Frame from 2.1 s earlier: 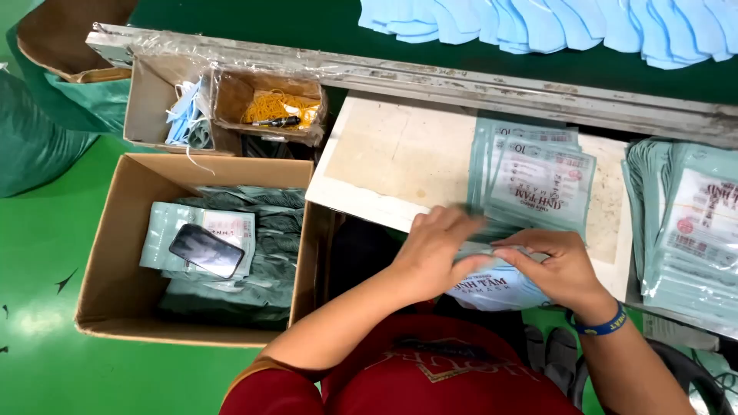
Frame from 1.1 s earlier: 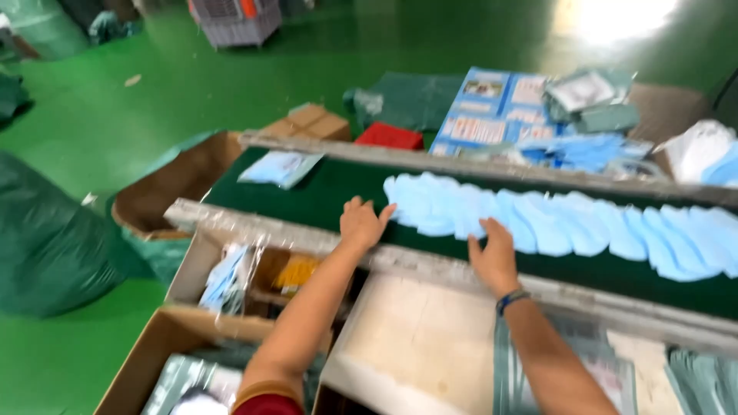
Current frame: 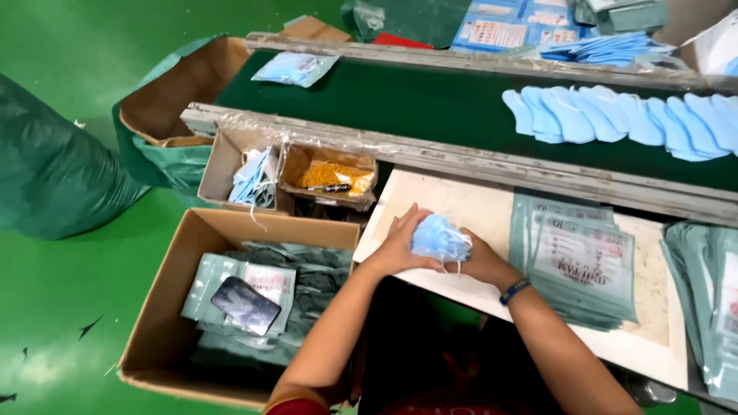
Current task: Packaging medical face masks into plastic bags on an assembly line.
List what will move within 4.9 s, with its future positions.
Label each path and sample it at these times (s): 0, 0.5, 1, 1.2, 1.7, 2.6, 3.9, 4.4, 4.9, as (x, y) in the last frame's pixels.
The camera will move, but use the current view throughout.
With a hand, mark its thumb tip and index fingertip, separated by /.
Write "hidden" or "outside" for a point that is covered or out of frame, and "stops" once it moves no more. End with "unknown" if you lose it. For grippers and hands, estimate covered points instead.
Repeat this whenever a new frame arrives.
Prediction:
stack of blue face masks: (441, 239) (475, 243) (511, 310) (550, 342) (558, 280) (532, 333) hidden hidden hidden
printed plastic mask pouch: (582, 265) (582, 265) (582, 265) (587, 248) (581, 241) (519, 336) (319, 83) (266, 63) (266, 63)
stack of blue face masks: (559, 113) (559, 113) (559, 113) (559, 113) (559, 113) (559, 113) (559, 113) (511, 100) (481, 120)
left hand: (438, 265)/(430, 207) (449, 284)/(443, 228) (488, 309)/(505, 287) (541, 344)/(552, 325) (527, 273)/(526, 263) (531, 351)/(544, 338) (384, 177)/(380, 169) (497, 104)/(457, 95) (463, 139)/(446, 127)
right hand: (442, 264)/(442, 236) (458, 273)/(458, 248) (587, 294)/(585, 285) (575, 281)/(581, 281) (585, 256)/(571, 249) (525, 340)/(529, 285) (510, 129)/(516, 111) (492, 140)/(514, 121) (480, 163)/(480, 147)

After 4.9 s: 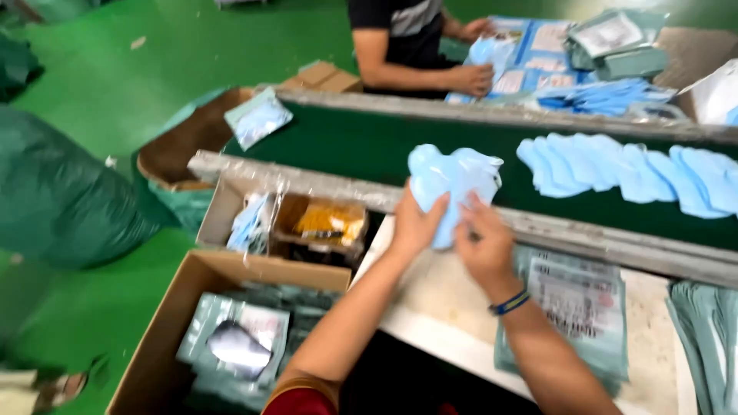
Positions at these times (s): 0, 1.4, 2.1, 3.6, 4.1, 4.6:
stack of blue face masks: (454, 187) (429, 305) (447, 368) (518, 316) (530, 373) hidden
printed plastic mask pouch: (571, 309) (571, 309) (571, 309) (585, 318) (527, 373) (526, 403)
left hand: (446, 198)/(429, 184) (422, 316)/(421, 292) (441, 348)/(442, 317) (509, 322)/(510, 310) (497, 388)/(511, 380) (501, 410)/(497, 405)
right hand: (463, 223)/(462, 207) (446, 322)/(443, 302) (576, 345)/(569, 325) (511, 333)/(519, 298) (491, 394)/(483, 362) (526, 402)/(516, 380)

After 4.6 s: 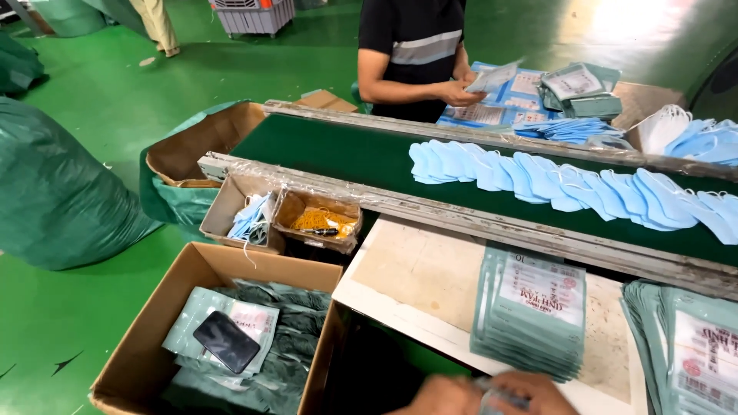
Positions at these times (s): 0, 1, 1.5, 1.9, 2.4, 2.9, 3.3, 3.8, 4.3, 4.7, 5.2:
printed plastic mask pouch: (498, 398) (378, 208) (249, 121) stops
stack of blue face masks: (455, 163) (455, 163) (453, 166) (466, 164) (416, 273) (424, 289) (445, 284) (415, 317) (496, 395) (496, 391) (492, 379)
printed plastic mask pouch: (536, 300) (536, 300) (536, 300) (536, 300) (536, 300) (536, 300) (536, 300) (536, 300) (536, 300) (536, 300) (523, 289)
left hand: (475, 397)/(471, 393) (348, 191)/(337, 193) (436, 154)/(408, 160) (467, 182)/(446, 149) (414, 303)/(406, 255) (416, 311)/(413, 277) (425, 312)/(421, 276) (399, 312)/(406, 290) (503, 383)/(507, 357) (507, 385)/(507, 363) (502, 378)/(503, 353)
right hand: (498, 396)/(490, 377) (465, 213)/(472, 189) (463, 190)/(496, 184) (495, 187)/(505, 180) (427, 308)/(422, 285) (424, 306)/(431, 284) (436, 314)/(433, 297) (531, 319)/(530, 313) (525, 339)/(533, 327) (531, 329)/(535, 320) (516, 306)/(526, 302)

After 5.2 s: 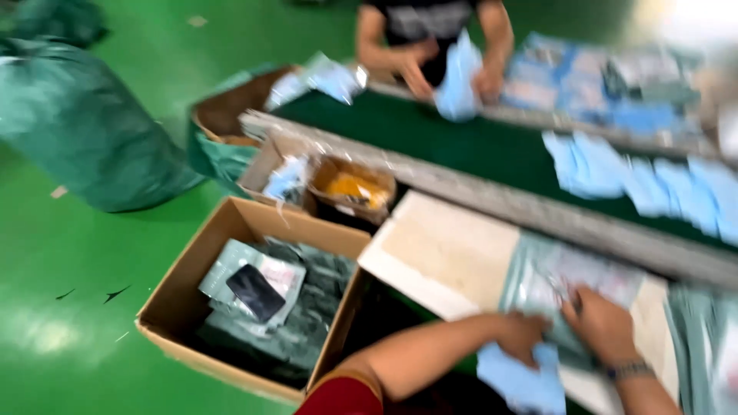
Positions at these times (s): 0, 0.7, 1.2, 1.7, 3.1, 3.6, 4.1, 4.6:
stack of blue face masks: (522, 376) (528, 389) (552, 367) (535, 294) hidden hidden hidden hidden
printed plastic mask pouch: (577, 290) (593, 298) (609, 291) (642, 293) hidden hidden hidden (469, 213)
left hand: (534, 377)/(539, 352) (536, 389)/(541, 378) (544, 358)/(557, 347) (530, 276)/(528, 269) (485, 315)/(497, 313) (481, 322)/(495, 301) (497, 335)/(499, 326) (416, 196)/(415, 197)
right hand: (563, 307)/(576, 304) (570, 341)/(577, 338) (586, 306)/(573, 292) (588, 286)/(582, 272) unknown

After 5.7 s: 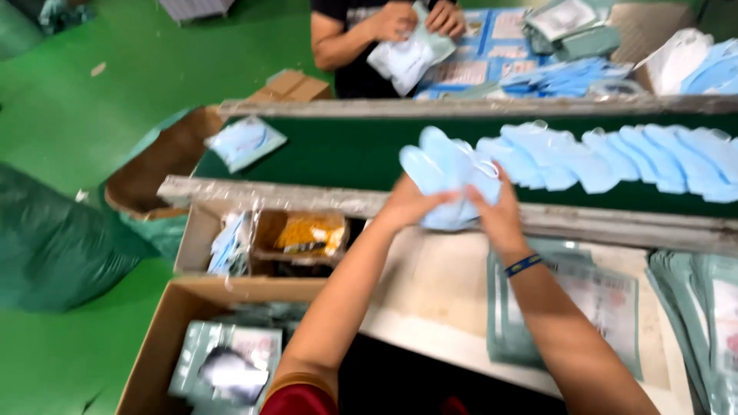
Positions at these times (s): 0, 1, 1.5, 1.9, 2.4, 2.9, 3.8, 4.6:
stack of blue face masks: (450, 179) (414, 317) (435, 395) outside (560, 396) (498, 340) (502, 318) outside
printed plastic mask pouch: (582, 309) (582, 309) (582, 309) (573, 301) (599, 311) (585, 315) (551, 313) (537, 406)
left hand: (449, 194)/(429, 159) (417, 327)/(412, 289) (418, 364)/(428, 328) outside/(542, 388) (531, 383)/(539, 358) (501, 324)/(500, 310) (498, 332)/(494, 314) (519, 412)/(521, 383)
right hand: (476, 190)/(497, 165) (430, 323)/(430, 295) (496, 367)/(492, 332) (567, 354)/(565, 341) (579, 325)/(564, 318) (536, 323)/(534, 299) (502, 346)/(504, 308) (526, 372)/(524, 349)

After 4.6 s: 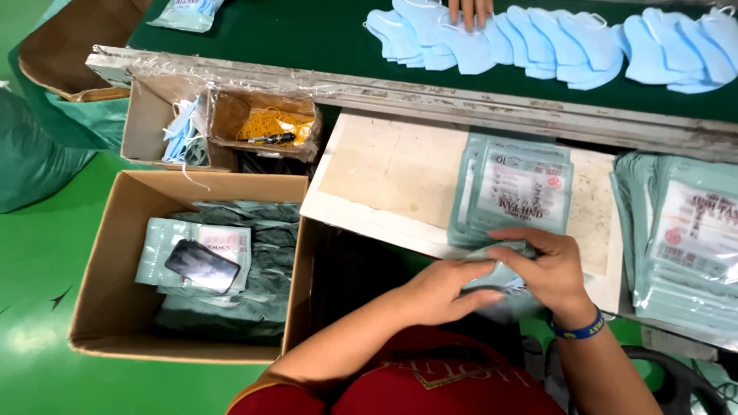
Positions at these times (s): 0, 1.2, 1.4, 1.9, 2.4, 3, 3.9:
printed plastic mask pouch: (505, 280) (392, 120) (283, 26) (240, 23) stops
stack of blue face masks: (678, 50) (678, 50) (678, 50) (506, 41) (456, 116) (397, 204) (484, 272)
left hand: (488, 286)/(492, 263) (330, 148)/(340, 142) (343, 131)/(340, 124) (494, 46)/(454, 43) (448, 143)/(437, 87) (404, 234)/(395, 187) (466, 272)/(480, 243)
right hand: (497, 255)/(497, 235) (551, 176)/(557, 146) (566, 97)/(591, 76) (498, 76)/(517, 68) (488, 148)/(483, 115) (412, 215)/(416, 187) (517, 232)/(518, 219)

